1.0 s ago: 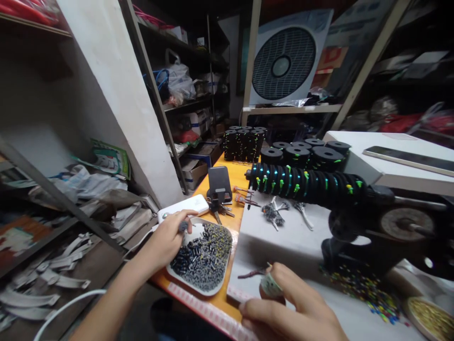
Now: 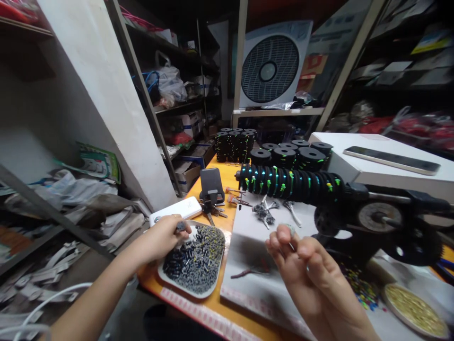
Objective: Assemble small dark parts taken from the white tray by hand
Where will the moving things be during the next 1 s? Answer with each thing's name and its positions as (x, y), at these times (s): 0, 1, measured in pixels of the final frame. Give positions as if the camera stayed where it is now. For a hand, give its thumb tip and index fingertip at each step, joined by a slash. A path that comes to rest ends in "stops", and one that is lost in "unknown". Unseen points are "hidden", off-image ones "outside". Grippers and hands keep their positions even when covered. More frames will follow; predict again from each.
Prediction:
left hand: (187, 233)/(189, 234) (202, 240)/(202, 238)
right hand: (309, 257)/(301, 258) (261, 270)/(259, 279)

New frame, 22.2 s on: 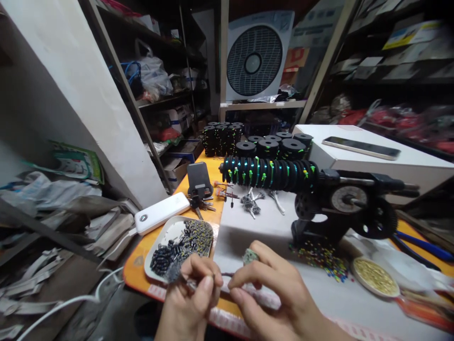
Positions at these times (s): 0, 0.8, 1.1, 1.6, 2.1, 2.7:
small dark part: (216, 278) (235, 292) (236, 293) (236, 293) (230, 286) (234, 290)
left hand: (218, 273)/(206, 287) (234, 288)/(225, 294) (233, 289)/(224, 295) (234, 288)/(226, 298) (231, 285)/(222, 291) (235, 287)/(226, 294)
right hand: (243, 285)/(232, 291) (255, 299)/(262, 310) (251, 295)/(257, 305) (255, 299)/(260, 311) (255, 299)/(258, 310) (255, 296)/(257, 309)

